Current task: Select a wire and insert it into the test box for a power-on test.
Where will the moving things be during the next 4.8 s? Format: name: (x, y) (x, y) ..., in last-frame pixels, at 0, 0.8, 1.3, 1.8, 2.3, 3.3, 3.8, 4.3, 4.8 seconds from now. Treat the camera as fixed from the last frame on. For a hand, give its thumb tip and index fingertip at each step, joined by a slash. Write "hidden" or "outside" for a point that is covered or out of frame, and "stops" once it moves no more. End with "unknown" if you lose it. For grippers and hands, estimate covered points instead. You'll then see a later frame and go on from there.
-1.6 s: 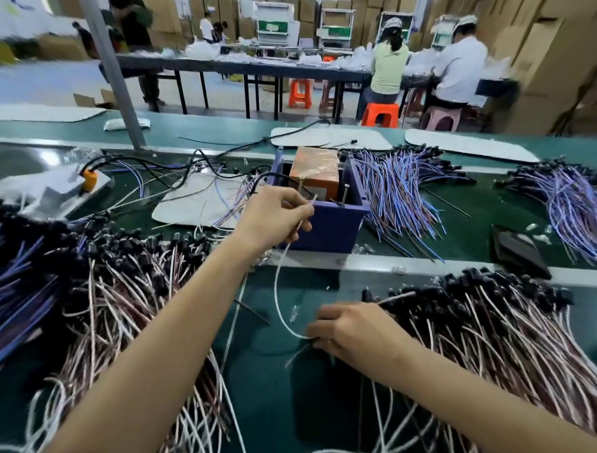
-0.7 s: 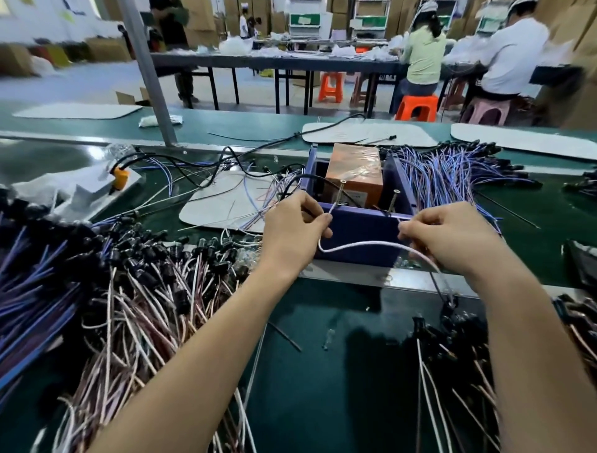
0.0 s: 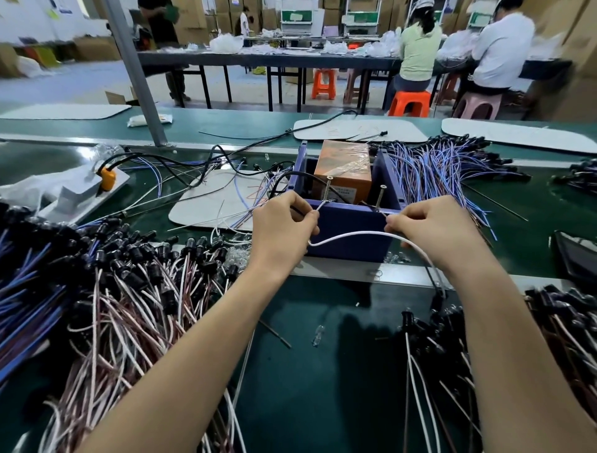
white and brown wire with bulb socket: (392, 236) (371, 273) (374, 262) (376, 264) (375, 269) (377, 271) (373, 269) (373, 271) (372, 279)
left hand: (312, 211)/(313, 217) (311, 210)/(314, 211) (311, 212)/(316, 213) (310, 215)/(314, 217) (310, 214)/(316, 218) (310, 216)/(315, 220) (314, 211)/(317, 214) (313, 210)/(321, 208) (312, 205)/(327, 201)
right hand: (388, 217)/(384, 231) (380, 220)/(376, 229) (387, 216)/(376, 226) (382, 229)/(372, 242) (386, 220)/(380, 230) (379, 216)/(370, 231) stops

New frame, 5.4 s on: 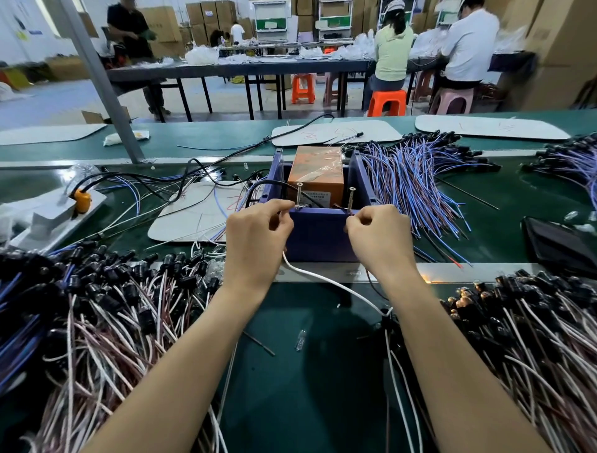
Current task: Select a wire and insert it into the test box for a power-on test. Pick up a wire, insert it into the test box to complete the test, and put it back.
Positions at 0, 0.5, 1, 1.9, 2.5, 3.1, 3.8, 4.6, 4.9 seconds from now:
white and brown wire with bulb socket: (347, 289) (347, 288) (377, 249) outside hidden hidden hidden hidden hidden
white and brown wire with bulb socket: hidden hidden hidden hidden hidden (283, 259) (467, 291) (392, 251) (377, 257)
left hand: (285, 210)/(294, 202) (282, 210)/(292, 201) (286, 184)/(300, 170) (464, 432)/(419, 336) (267, 320)/(272, 282) (271, 271)/(272, 224) (441, 323)/(456, 305) (353, 194)/(358, 188) (353, 196)/(361, 196)
right hand: (354, 217)/(347, 232) (354, 216)/(346, 232) (377, 191)/(368, 206) (452, 363)/(485, 349) (459, 339)/(458, 331) (344, 321)/(323, 349) (426, 162)/(392, 161) (354, 202)/(351, 203) (349, 215)/(349, 205)

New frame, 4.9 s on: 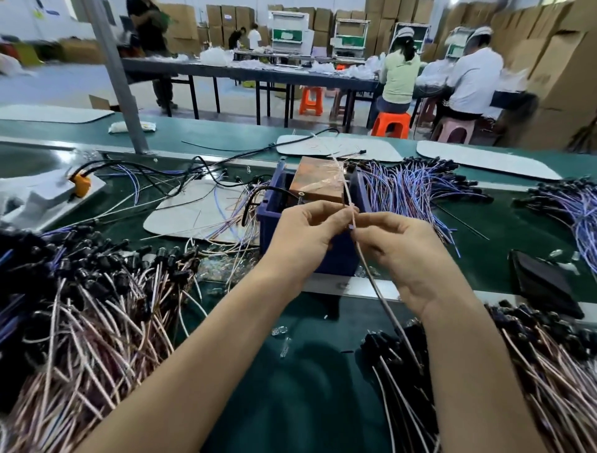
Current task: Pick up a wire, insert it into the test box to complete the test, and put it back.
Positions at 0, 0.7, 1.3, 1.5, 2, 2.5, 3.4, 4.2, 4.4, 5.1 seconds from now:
white and brown wire with bulb socket: (368, 273) (323, 263) (298, 289) (300, 292) (302, 303) (302, 306) (301, 312) (301, 310) (302, 311) outside
left hand: (352, 211)/(359, 213) (310, 211)/(322, 203) (284, 220)/(293, 214) (287, 225)/(291, 221) (282, 231)/(289, 225) (282, 229)/(289, 226) (282, 234)/(289, 230) (284, 234)/(291, 229) (283, 229)/(289, 225) outside
right hand: (346, 229)/(347, 220) (395, 235)/(382, 225) (382, 225)/(371, 239) (377, 239)/(369, 242) (377, 243)/(369, 248) (368, 252)/(366, 261) (367, 258)/(367, 266) (367, 259)/(366, 267) (379, 255)/(370, 259) unknown

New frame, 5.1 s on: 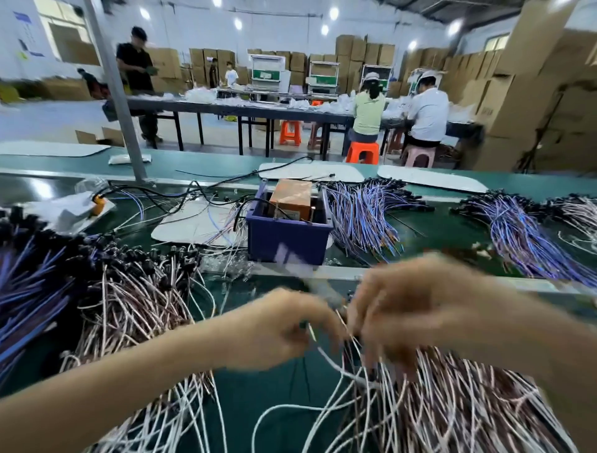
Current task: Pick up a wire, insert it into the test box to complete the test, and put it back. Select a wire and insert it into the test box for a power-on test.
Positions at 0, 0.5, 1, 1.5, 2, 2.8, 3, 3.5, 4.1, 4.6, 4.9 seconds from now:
white and brown wire with bulb socket: hidden hidden hidden (194, 273) (292, 272) (338, 269) (337, 272) (291, 208) (319, 249) (320, 255) (319, 256)
left hand: (310, 342)/(339, 345) (351, 385)/(362, 364) (214, 315)/(219, 308) (190, 253)/(186, 233) (284, 285)/(305, 265) (322, 209)/(345, 209) (338, 203)/(354, 204) (228, 147)/(235, 145) (273, 218)/(274, 223) (260, 228)/(263, 234) (256, 228)/(260, 236)
right hand: (356, 343)/(354, 342) (321, 308)/(307, 303) (314, 325)/(309, 327) (265, 335)/(264, 340) (252, 275)/(235, 283) (341, 279)/(323, 291) (337, 261)/(330, 259) (297, 213)/(296, 214) (326, 228)/(325, 232) (322, 220)/(322, 227) (321, 224)/(321, 229)

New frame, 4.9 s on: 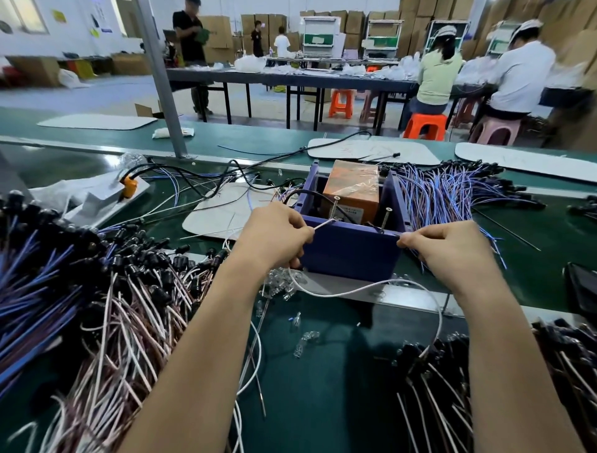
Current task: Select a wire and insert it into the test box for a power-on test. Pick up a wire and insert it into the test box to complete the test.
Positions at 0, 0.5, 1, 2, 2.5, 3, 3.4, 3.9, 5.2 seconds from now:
white and brown wire with bulb socket: (392, 281) (392, 280) (393, 281) (415, 284) outside outside hidden hidden hidden
white and brown wire with bulb socket: hidden hidden hidden hidden hidden hidden hidden (275, 442) (391, 305)
left hand: (304, 233)/(308, 245) (297, 235)/(303, 246) (296, 231)/(301, 243) (379, 168)/(376, 195) outside/(383, 434) outside (228, 288)/(238, 277) (467, 316)/(559, 246) (331, 196)/(335, 201)
right hand: (397, 233)/(396, 240) (397, 231)/(395, 239) (396, 232)/(393, 238) (409, 236)/(411, 267) (423, 431)/(452, 442) (429, 386)/(430, 369) (380, 400)/(379, 399) (379, 291)/(344, 308) (425, 271)/(410, 261)

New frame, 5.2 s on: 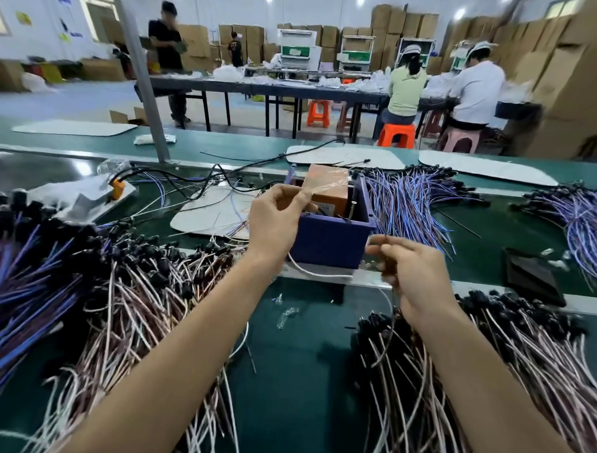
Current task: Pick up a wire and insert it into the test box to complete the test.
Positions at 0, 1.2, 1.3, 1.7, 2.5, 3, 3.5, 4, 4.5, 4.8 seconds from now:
white and brown wire with bulb socket: (354, 277) (327, 285) (328, 285) (331, 287) (334, 283) (333, 283) (334, 284) (336, 276) (374, 249) (403, 450)
left hand: (305, 191)/(307, 194) (287, 208)/(284, 215) (287, 208)/(283, 215) (289, 213)/(285, 219) (286, 211)/(285, 217) (288, 212)/(286, 218) (288, 213)/(287, 219) (289, 208)/(287, 215) (392, 164)/(390, 172) (389, 435)/(391, 430)
right hand: (382, 250)/(369, 242) (344, 231)/(343, 236) (343, 231)/(343, 236) (344, 232)/(343, 237) (349, 241)/(352, 234) (348, 244)/(349, 236) (347, 243)/(348, 237) (357, 232)/(360, 225) (400, 224)/(392, 219) (447, 436)/(427, 426)

